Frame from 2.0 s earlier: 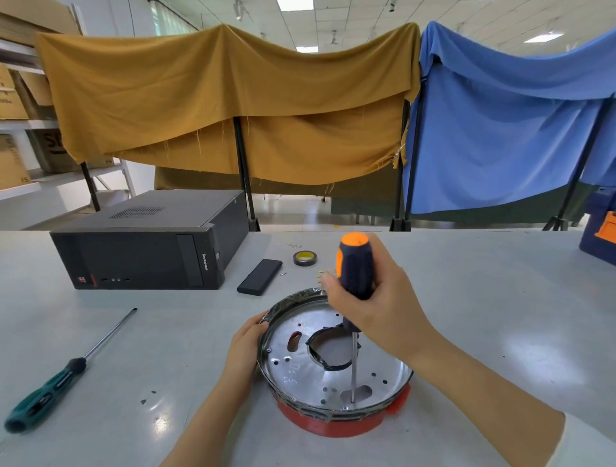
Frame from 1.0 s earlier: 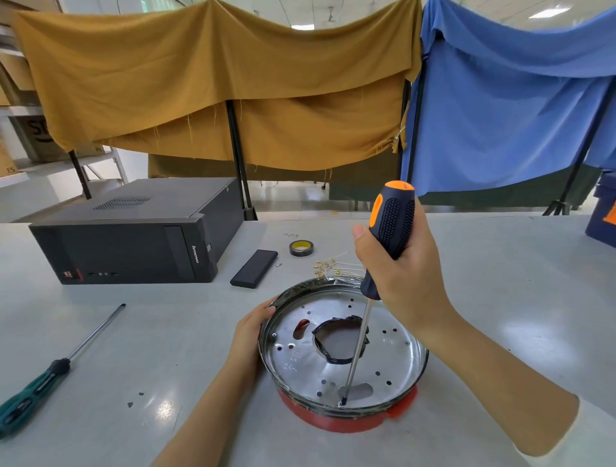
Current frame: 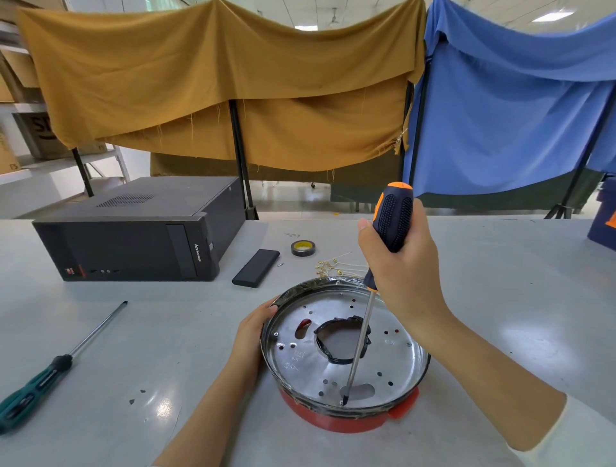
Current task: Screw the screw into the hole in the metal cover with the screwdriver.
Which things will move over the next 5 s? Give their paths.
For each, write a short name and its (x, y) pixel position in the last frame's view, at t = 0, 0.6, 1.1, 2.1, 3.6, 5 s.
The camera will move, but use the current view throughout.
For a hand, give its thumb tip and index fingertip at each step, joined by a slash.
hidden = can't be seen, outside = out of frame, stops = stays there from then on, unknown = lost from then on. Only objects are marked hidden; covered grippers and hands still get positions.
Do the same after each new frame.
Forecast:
navy and orange screwdriver: (379, 268) (377, 267) (366, 267) (382, 259) (399, 249) (372, 300)
round metal cover on red base: (345, 352) (344, 353) (345, 353) (345, 352) (348, 351) (314, 348)
small black screw: (345, 403) (343, 405) (341, 404) (340, 391) hidden hidden
left hand: (281, 309)/(294, 301) (280, 309)/(293, 302) (279, 310)/(291, 302) (282, 309)/(292, 302) (331, 369)/(337, 357) (341, 370)/(318, 359)
right hand: (360, 223)/(377, 228) (366, 236)/(376, 219) (347, 235)/(373, 212) (367, 221)/(396, 207) (393, 208)/(421, 198) (370, 325)/(363, 302)

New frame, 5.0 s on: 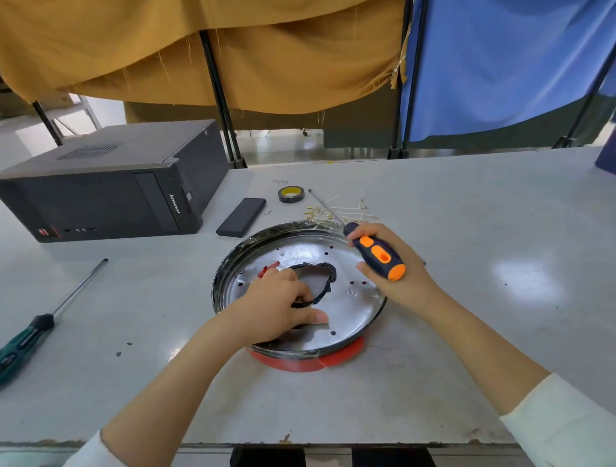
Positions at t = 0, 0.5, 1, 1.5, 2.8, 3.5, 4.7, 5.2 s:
navy and orange screwdriver: (360, 239) (380, 192) (397, 197) (411, 197) (428, 205) (382, 221) (395, 208) (390, 210)
round metal cover on red base: (299, 292) (315, 254) (322, 249) (330, 245) (335, 304) stops
small black screw: hidden (334, 331) hidden hidden hidden (258, 244) (267, 247) (265, 256)
left hand: (329, 312)/(306, 303) (313, 235)/(319, 231) (341, 323)/(350, 315) (343, 343)/(347, 341) (310, 253)/(307, 246) (255, 248)/(262, 243) (257, 253)/(266, 245) (256, 260)/(265, 253)
right hand: (359, 265)/(350, 241) (372, 226)/(371, 191) (383, 226)/(387, 191) (392, 221)/(403, 187) (428, 194)/(431, 194) (394, 202)/(370, 214) (407, 173)/(388, 207) (393, 185)/(391, 221)

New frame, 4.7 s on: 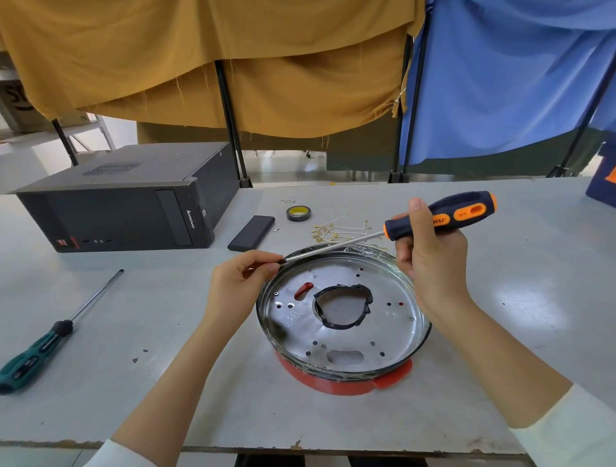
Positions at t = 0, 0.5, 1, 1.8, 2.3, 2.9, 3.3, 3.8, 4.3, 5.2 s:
navy and orange screwdriver: (401, 228) (397, 231) (396, 228) (364, 218) (332, 228) (326, 233) (328, 233) (319, 233) (338, 227) (392, 191)
round metal cover on red base: (344, 316) (344, 316) (344, 316) (352, 321) stops
small black screw: (282, 261) (280, 269) (281, 270) (315, 348) (304, 352) (302, 353) (302, 355) (305, 352) (299, 341) (300, 294)
left hand: (271, 267)/(281, 260) (270, 273)/(280, 267) (275, 258)/(264, 222) (277, 306)/(304, 277) (291, 283)/(311, 271) (292, 283)/(310, 272) (291, 283)/(310, 272) (292, 282)/(311, 272) (288, 266)/(291, 257) (302, 300)/(310, 296)
right hand: (412, 198)/(395, 227) (399, 208)/(398, 240) (398, 203)/(398, 242) (339, 188)/(368, 211) (306, 202)/(343, 218) (296, 210)/(331, 226) (300, 210)/(330, 225) (290, 211)/(323, 223) (312, 200)/(347, 219) (386, 152)/(402, 188)

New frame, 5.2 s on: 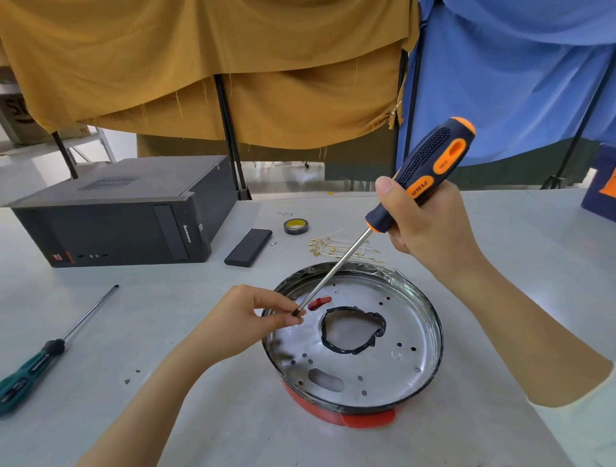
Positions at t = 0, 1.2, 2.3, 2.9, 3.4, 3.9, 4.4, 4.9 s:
navy and orange screwdriver: (386, 214) (390, 211) (374, 229) (334, 251) (331, 252) (332, 254) (319, 255) (306, 249)
small black screw: (295, 313) (281, 299) (313, 357) (296, 382) (297, 383) (298, 383) (297, 384) (294, 378)
left hand: (298, 319)/(305, 315) (285, 305)/(283, 303) (276, 304)/(273, 272) (269, 320)/(280, 294) (271, 317)/(280, 294) stops
right hand: (379, 176)/(396, 211) (355, 215)/(362, 206) (346, 209)/(376, 242) (302, 241)/(336, 265) (299, 243)/(334, 266) (299, 243)/(336, 265) (284, 239)/(325, 263) (299, 254)/(288, 216)

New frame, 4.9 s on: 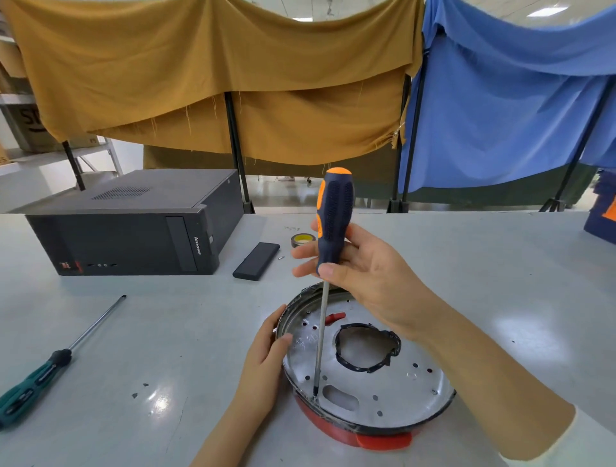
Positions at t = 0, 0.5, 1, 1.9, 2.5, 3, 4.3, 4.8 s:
navy and orange screwdriver: (328, 265) (321, 264) (331, 266) (325, 269) (327, 268) (334, 265) (323, 277) (316, 275)
round metal cover on red base: (365, 361) (366, 363) (368, 364) (370, 363) (369, 363) (369, 367) (373, 370) (374, 370)
small black screw: (316, 396) (312, 399) (312, 400) (311, 406) (311, 404) (312, 401) (308, 407) (308, 405)
right hand: (321, 270)/(311, 232) (298, 267)/(305, 233) (298, 263)/(317, 229) (306, 277)/(307, 241) (295, 254)/(312, 236) (300, 228)/(316, 245) (286, 250)/(313, 248) (314, 267)/(284, 238)

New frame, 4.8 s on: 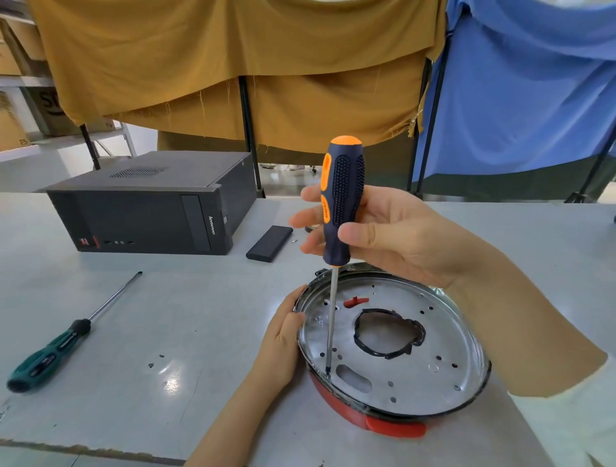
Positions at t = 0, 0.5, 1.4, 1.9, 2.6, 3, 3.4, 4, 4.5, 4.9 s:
navy and orange screwdriver: (338, 246) (339, 247) (350, 240) (342, 245) (344, 244) (351, 245) (334, 249) (345, 252) (337, 252) (343, 253)
left hand: (302, 317)/(316, 289) (302, 318)/(316, 289) (302, 318)/(317, 288) (304, 318)/(317, 288) (311, 328)/(334, 291) (304, 330)/(308, 286) (310, 322)/(310, 277) (308, 328)/(322, 288) (312, 321)/(317, 282) (307, 327)/(317, 289)
right hand: (337, 237)/(306, 206) (326, 236)/(298, 196) (324, 197)/(334, 209) (298, 210)/(318, 219) (305, 201)/(337, 213) (310, 199)/(332, 205) (290, 209)/(315, 210) (309, 194)/(323, 206) (297, 207)/(289, 201) (305, 190)/(330, 212)

